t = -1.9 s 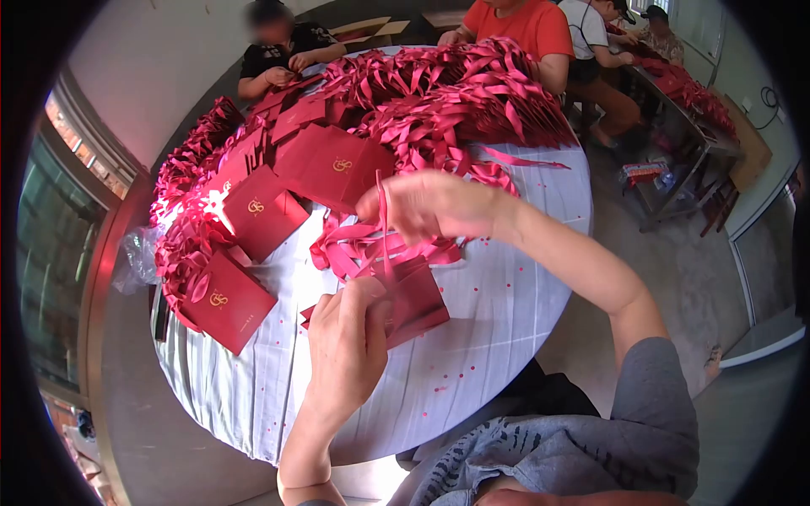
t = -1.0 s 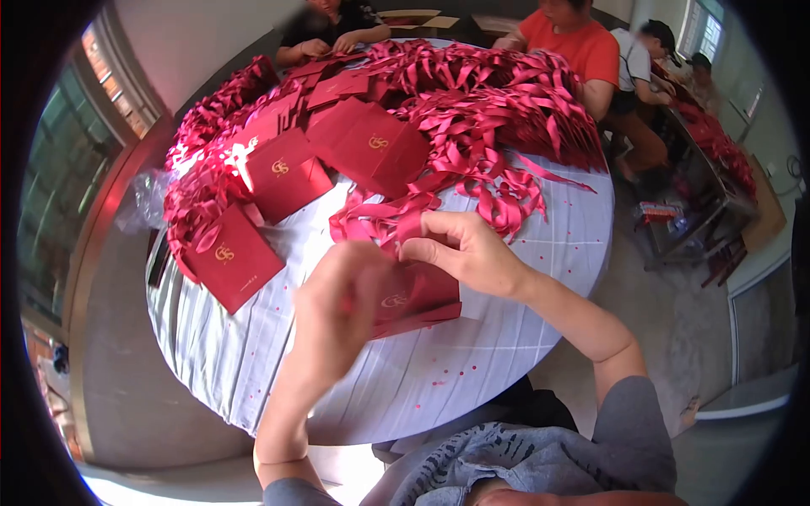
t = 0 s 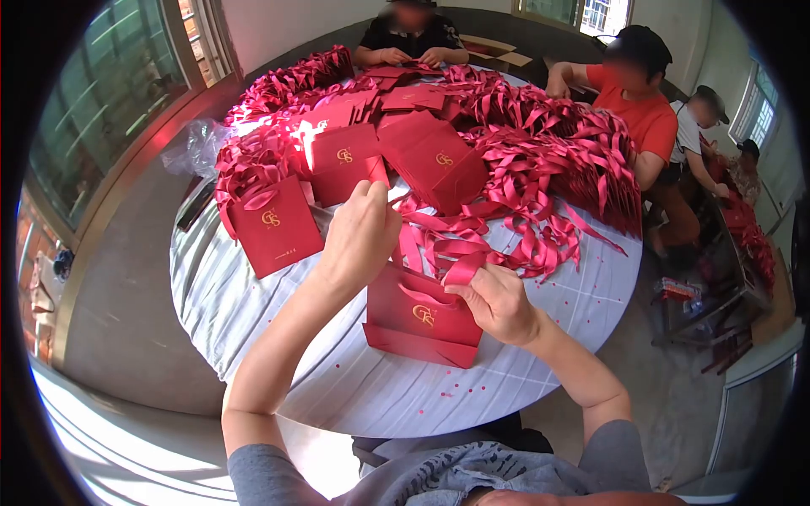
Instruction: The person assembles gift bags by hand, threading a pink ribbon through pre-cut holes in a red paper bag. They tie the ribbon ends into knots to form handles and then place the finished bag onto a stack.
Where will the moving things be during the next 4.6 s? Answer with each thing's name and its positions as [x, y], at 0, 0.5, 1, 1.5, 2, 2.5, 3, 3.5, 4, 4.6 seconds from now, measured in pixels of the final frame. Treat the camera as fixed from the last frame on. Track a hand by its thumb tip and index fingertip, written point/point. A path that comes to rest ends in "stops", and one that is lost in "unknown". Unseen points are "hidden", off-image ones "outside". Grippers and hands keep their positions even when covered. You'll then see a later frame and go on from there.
red paper gift bag: [423, 316] [430, 329] [437, 325] [431, 333] [434, 337] [436, 341] [445, 344] [445, 342] [394, 337] [422, 307]
pink satin ribbon: [437, 288] [438, 283] [436, 275] [431, 285] [429, 293] [430, 297] [437, 298] [434, 296] [415, 267] hidden
left hand: [389, 210]/[377, 208] [389, 263]/[402, 279] [418, 265]/[424, 263] [404, 257]/[416, 267] [395, 253]/[412, 268] [401, 253]/[415, 273] [416, 268]/[415, 278] [413, 270]/[415, 282] [423, 275]/[427, 281] [527, 258]/[527, 265]
right hand: [449, 287]/[451, 278] [454, 282]/[466, 280] [460, 276]/[470, 275] [454, 267]/[463, 272] [447, 266]/[456, 269] [446, 270]/[458, 275] [453, 266]/[461, 273] [458, 250]/[462, 268] [435, 303]/[416, 276] [434, 315]/[435, 296]

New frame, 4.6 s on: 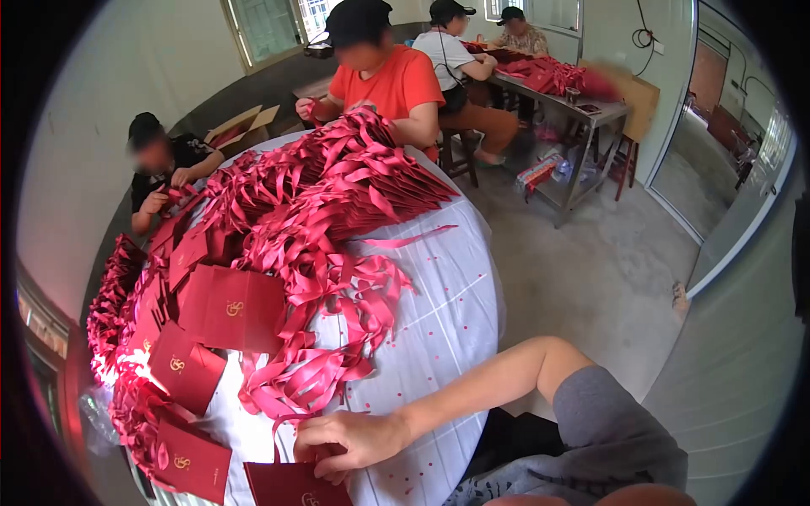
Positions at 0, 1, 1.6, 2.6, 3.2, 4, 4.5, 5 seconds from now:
red paper gift bag: [297, 488] [319, 467] [331, 482] [300, 466] [229, 451] [226, 458] [236, 433] [265, 439]
pink satin ribbon: hidden hidden hidden [258, 463] [191, 423] [191, 429] [204, 415] [219, 400]
pink satin ribbon: hidden hidden hidden hidden hidden [317, 347] [405, 414] [419, 409]
left hand: [331, 382]/[344, 377] [290, 468]/[264, 432] [289, 477]/[286, 452] [294, 478]/[285, 461] [214, 473]/[205, 461] [209, 489]/[201, 483] [211, 478]/[202, 466] [230, 472]/[224, 462]
right hand: [319, 474]/[306, 458] [326, 458]/[318, 445] [326, 466]/[318, 460] [317, 451]/[298, 450] [319, 385]/[314, 380] [315, 321]/[296, 324] [388, 380]/[370, 394] [365, 379]/[386, 365]

